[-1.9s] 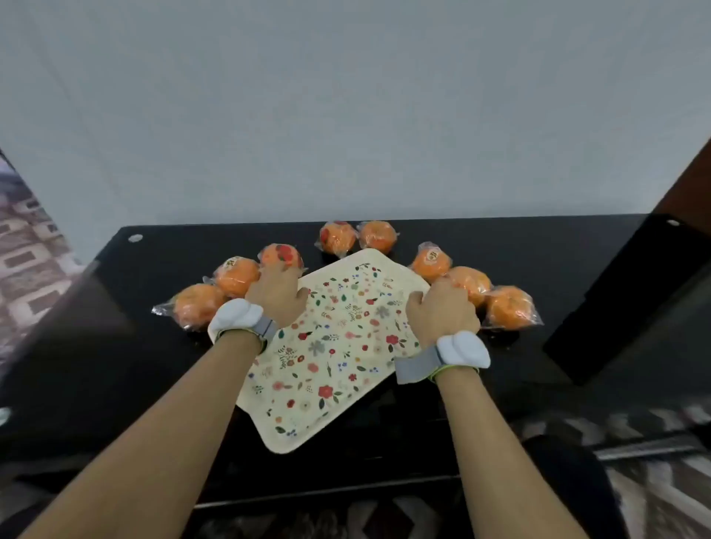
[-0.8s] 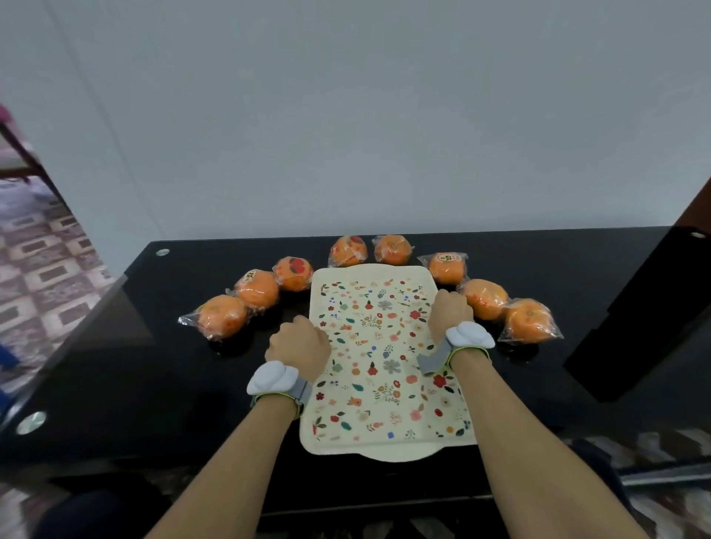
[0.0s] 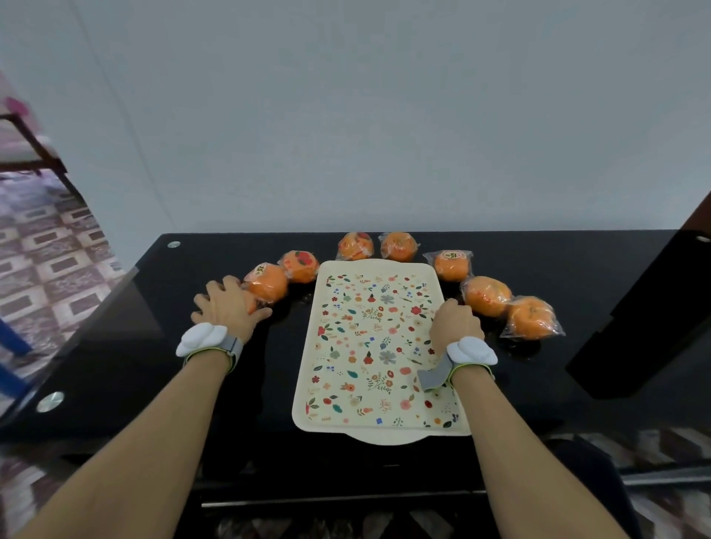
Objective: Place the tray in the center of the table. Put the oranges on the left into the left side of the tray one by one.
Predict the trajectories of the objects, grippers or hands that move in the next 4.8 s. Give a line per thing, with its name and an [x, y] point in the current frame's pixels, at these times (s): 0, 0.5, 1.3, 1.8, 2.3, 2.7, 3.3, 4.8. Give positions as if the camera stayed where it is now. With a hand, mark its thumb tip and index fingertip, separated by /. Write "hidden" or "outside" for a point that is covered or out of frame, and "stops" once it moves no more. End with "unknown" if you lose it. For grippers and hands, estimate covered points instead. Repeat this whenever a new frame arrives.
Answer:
plastic-wrapped orange: [231, 307] [354, 358] [351, 388] stops
wrapped orange with white label: [265, 282] [265, 282] [289, 281] [305, 280] [355, 339] [349, 338] stops
wrapped orange with red label: [299, 266] [299, 266] [299, 266] [299, 266] [299, 266] [307, 258] [320, 247] [352, 302]
left hand: [270, 314]/[233, 291] [380, 378]/[380, 344] [305, 289]/[279, 263] [332, 294]/[314, 263] [392, 336]/[373, 318] [336, 263]/[319, 244] [342, 254]/[329, 239] [375, 244]/[361, 229]
right hand: [446, 322]/[448, 320] [444, 320]/[450, 319] [443, 315]/[450, 318] [444, 315]/[451, 317] [441, 313]/[450, 317] stops

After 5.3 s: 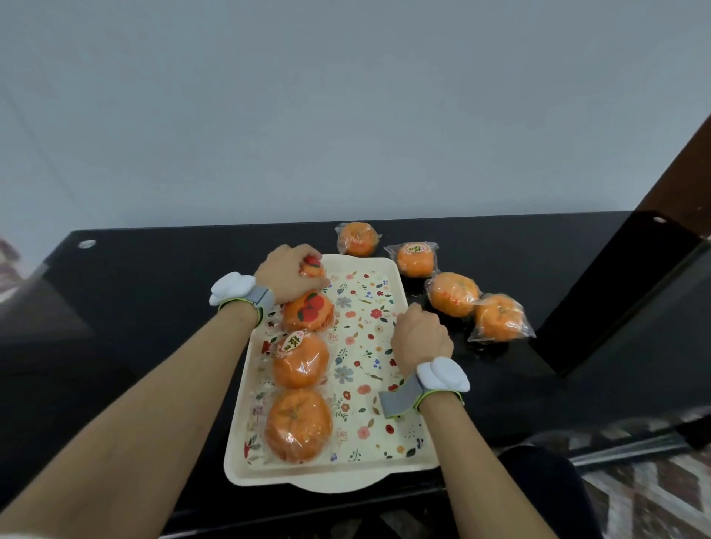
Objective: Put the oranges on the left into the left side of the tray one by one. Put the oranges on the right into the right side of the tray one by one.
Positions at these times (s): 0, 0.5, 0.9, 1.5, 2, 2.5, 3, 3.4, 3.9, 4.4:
wrapped orange with red label: [308, 268] [291, 272] stops
plastic-wrapped orange: [500, 318] [491, 320] [484, 322] [368, 404] [368, 412] stops
plastic-wrapped orange: [453, 295] [453, 295] [453, 295] [453, 295] [453, 295] [453, 289] [354, 336] [353, 351] stops
wrapped orange with white label: [416, 259] [416, 259] [416, 259] [416, 259] [416, 259] [416, 259] [416, 259] [416, 259] [406, 256] [364, 273]
left hand: [330, 281]/[321, 257] [261, 309]/[247, 305] [260, 320]/[254, 335] [252, 322]/[247, 339] [252, 321]/[249, 334] stops
right hand: [405, 314]/[413, 318] [463, 332]/[499, 294] [459, 335]/[496, 316] [340, 428]/[365, 371] [387, 344]/[407, 310] [430, 301]/[456, 274] [331, 361]/[351, 309] [345, 309]/[370, 284] [395, 259]/[408, 244] [345, 281]/[353, 262]

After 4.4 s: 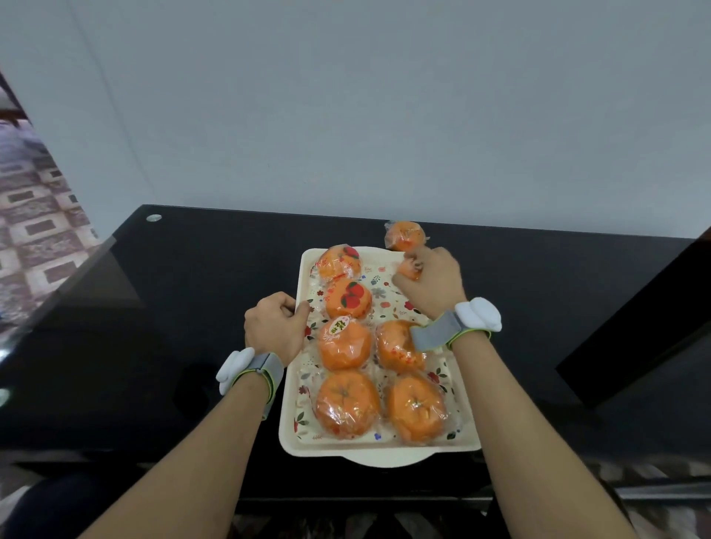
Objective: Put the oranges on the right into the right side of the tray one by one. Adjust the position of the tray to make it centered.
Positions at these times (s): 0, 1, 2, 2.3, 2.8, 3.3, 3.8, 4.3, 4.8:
cream floral tray: [372, 342] [372, 342] [372, 342] [371, 337] [358, 318] [357, 302] [361, 303] [364, 293] [360, 245]
plastic-wrapped orange: [347, 403] [347, 403] [347, 403] [347, 403] [299, 303] [303, 278] [282, 286] [296, 264] [306, 216]
wrapped orange with white label: [344, 343] [344, 343] [344, 343] [344, 343] [328, 282] [329, 267] [331, 275] [341, 262] [341, 217]
wrapped orange with red label: [348, 299] [348, 299] [348, 299] [348, 299] [369, 271] [371, 264] [374, 268] [385, 264] [377, 223]
wrapped orange with red label: [339, 263] [339, 263] [339, 263] [339, 263] [400, 254] [407, 253] [411, 257] [428, 263] [414, 221]
plastic-wrapped orange: [416, 407] [416, 407] [416, 407] [416, 407] [302, 345] [294, 318] [285, 326] [283, 298] [297, 244]
plastic-wrapped orange: [401, 346] [401, 346] [401, 346] [401, 346] [351, 320] [339, 306] [340, 311] [335, 298] [338, 243]
wrapped orange with white label: [414, 271] [397, 305] [397, 305] [397, 305] [390, 306] [380, 300] [382, 303] [380, 297] [376, 248]
plastic-wrapped orange: [405, 237] [398, 234] [392, 268] [392, 268] [429, 287] [426, 290] [429, 289] [429, 297] [417, 249]
left hand: [306, 301]/[302, 314] [303, 299]/[300, 314] [307, 300]/[302, 313] [311, 301]/[298, 304] [341, 257]/[345, 256] [349, 226]/[348, 235] [371, 360]/[363, 343] [338, 336]/[340, 326] [342, 282]/[342, 277]
right hand: [396, 277]/[404, 260] [384, 243]/[390, 224] [406, 242]/[411, 234] [432, 271]/[436, 278] [472, 318]/[473, 324] [451, 317]/[478, 316] [408, 340]/[413, 345] [415, 363]/[403, 354] [409, 293]/[403, 299]

